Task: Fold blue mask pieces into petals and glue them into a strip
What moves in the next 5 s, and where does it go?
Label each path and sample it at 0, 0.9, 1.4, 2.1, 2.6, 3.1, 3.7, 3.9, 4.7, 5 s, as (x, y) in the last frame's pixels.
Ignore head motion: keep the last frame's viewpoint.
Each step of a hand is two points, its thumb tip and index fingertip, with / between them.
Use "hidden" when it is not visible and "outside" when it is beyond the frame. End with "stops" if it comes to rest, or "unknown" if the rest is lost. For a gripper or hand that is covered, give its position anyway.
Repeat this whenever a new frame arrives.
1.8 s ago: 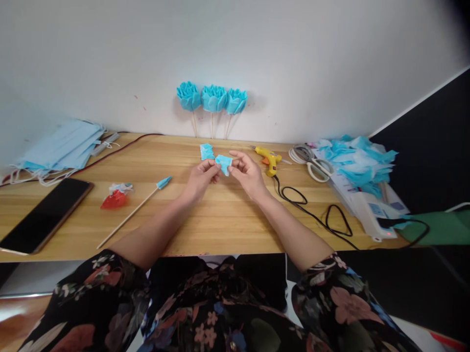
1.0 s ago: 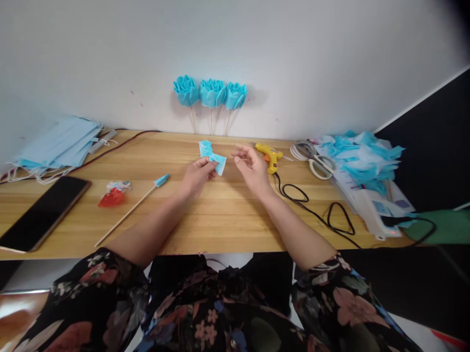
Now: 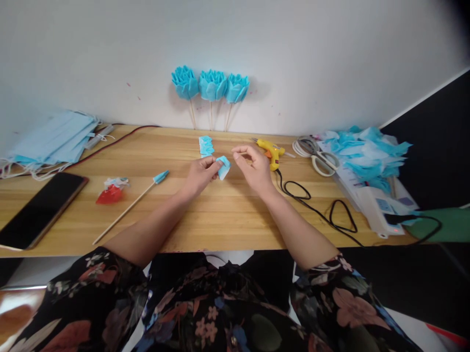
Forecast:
small blue mask fabric petal: (224, 166) (221, 167) (222, 167) (223, 167) (223, 166) (224, 164) (227, 165) (222, 160) (221, 154) (222, 154)
left hand: (226, 160)/(218, 172) (225, 160)/(217, 171) (227, 162)/(219, 172) (229, 162)/(221, 172) (226, 158)/(218, 172) (225, 158)/(218, 171) (227, 159)/(220, 173) (221, 154)/(215, 167) stops
right hand: (234, 154)/(231, 155) (225, 162)/(227, 163) (225, 162)/(227, 162) (228, 163)/(224, 164) (235, 159)/(227, 156) (229, 157)/(227, 152) (228, 164)/(225, 151) (232, 158)/(228, 146) (225, 162)/(222, 165) (227, 159)/(228, 160)

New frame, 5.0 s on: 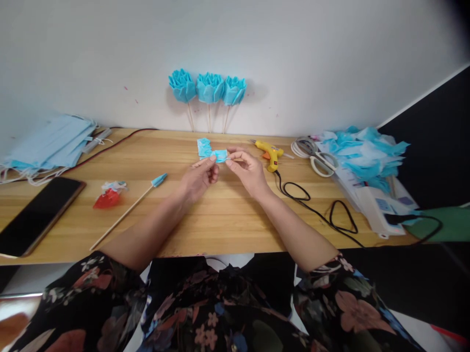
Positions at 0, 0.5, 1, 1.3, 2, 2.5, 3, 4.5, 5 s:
left hand: (219, 154)/(214, 166) (222, 157)/(216, 167) (221, 154)/(216, 168) (228, 166)/(219, 170) (221, 160)/(215, 158) (223, 166)/(217, 168) (227, 167)/(220, 165) (227, 172)/(221, 174) (226, 172)/(219, 174)
right hand: (226, 161)/(226, 162) (226, 161)/(228, 152) (229, 159)/(230, 157) (228, 160)/(226, 155) (223, 166)/(222, 155) (222, 167)/(220, 154) (224, 166)/(221, 150) (231, 157)/(227, 146) (237, 150)/(228, 146)

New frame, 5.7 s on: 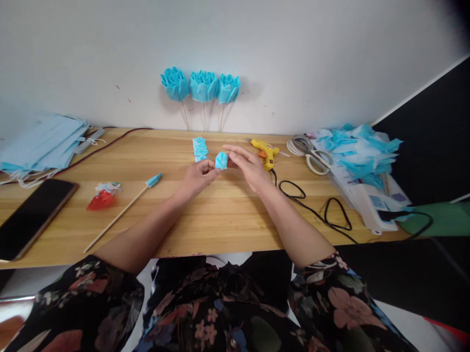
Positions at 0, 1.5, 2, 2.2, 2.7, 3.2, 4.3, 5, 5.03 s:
right hand: (228, 152)/(221, 148) (222, 163)/(217, 151) stops

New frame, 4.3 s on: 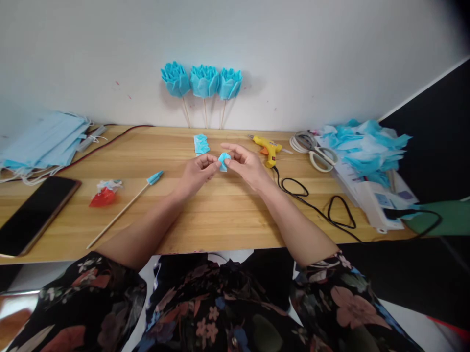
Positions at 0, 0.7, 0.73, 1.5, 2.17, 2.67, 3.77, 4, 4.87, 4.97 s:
small blue mask fabric petal: (224, 160) (224, 159) (224, 159) (225, 159) (220, 161) (212, 149) (208, 145) stops
yellow hot glue gun: (268, 148) (268, 148) (268, 148) (268, 148) (268, 148) (268, 148) (274, 130) (264, 137) (246, 151) (246, 152)
left hand: (223, 164)/(217, 165) (227, 165)/(217, 164) (227, 165)/(217, 164) (224, 164)/(220, 166) (222, 165)/(215, 167) (212, 153)/(204, 160) (207, 148)/(201, 159) (207, 148)/(201, 160) (211, 150)/(203, 161) (211, 151)/(204, 161)
right hand: (224, 161)/(219, 146) (223, 161)/(219, 146) (223, 161)/(219, 146) (225, 159)/(221, 144) (223, 158)/(219, 146) (282, 142)/(292, 156) (268, 144)/(267, 145) (257, 151)/(253, 153) (248, 158)/(242, 170) (248, 158)/(243, 171)

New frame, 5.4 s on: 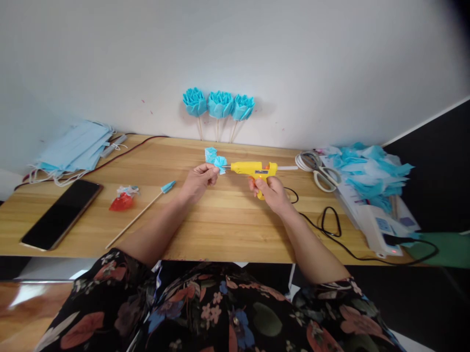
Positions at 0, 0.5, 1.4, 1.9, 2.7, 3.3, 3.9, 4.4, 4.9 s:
small blue mask fabric petal: (220, 163) (219, 162) (218, 162) (216, 161) (218, 162) (216, 160) (202, 151) (212, 158) (218, 161)
yellow hot glue gun: (253, 170) (254, 170) (252, 171) (255, 169) (254, 171) (252, 173) (282, 155) (284, 168) (285, 171)
left hand: (222, 167)/(214, 176) (220, 167)/(214, 175) (218, 164)/(210, 175) (217, 162)/(207, 172) (219, 165)/(210, 174) (218, 163)/(207, 173) (204, 151)/(194, 166) (215, 159)/(201, 172) (220, 165)/(209, 173)
right hand: (255, 178)/(251, 189) (254, 179)/(253, 191) (252, 180)/(254, 191) (256, 176)/(250, 186) (254, 178)/(255, 191) (252, 181)/(248, 189) (284, 159)/(270, 162) (290, 165)/(290, 178) (223, 183)/(221, 174)

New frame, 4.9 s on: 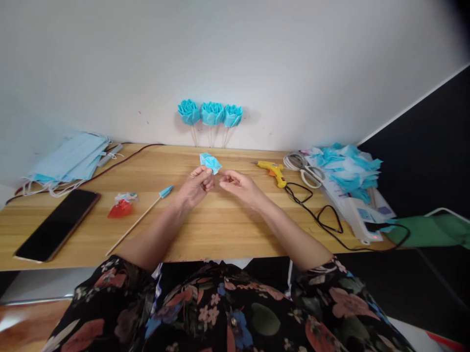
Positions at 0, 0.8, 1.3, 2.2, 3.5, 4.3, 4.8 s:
small blue mask fabric petal: (213, 164) (217, 169) (221, 168) (220, 171) (223, 168) (229, 181) (229, 182)
left hand: (215, 167)/(205, 176) (220, 173)/(213, 179) (220, 171)/(216, 178) (220, 172)/(212, 175) (225, 178)/(218, 179) (228, 189)/(222, 189) (224, 184)/(219, 186)
right hand: (219, 184)/(216, 177) (221, 176)/(223, 179) (224, 175)/(227, 179) (223, 177)/(225, 181) (225, 175)/(228, 179) (235, 166)/(231, 163) (231, 173)/(228, 166)

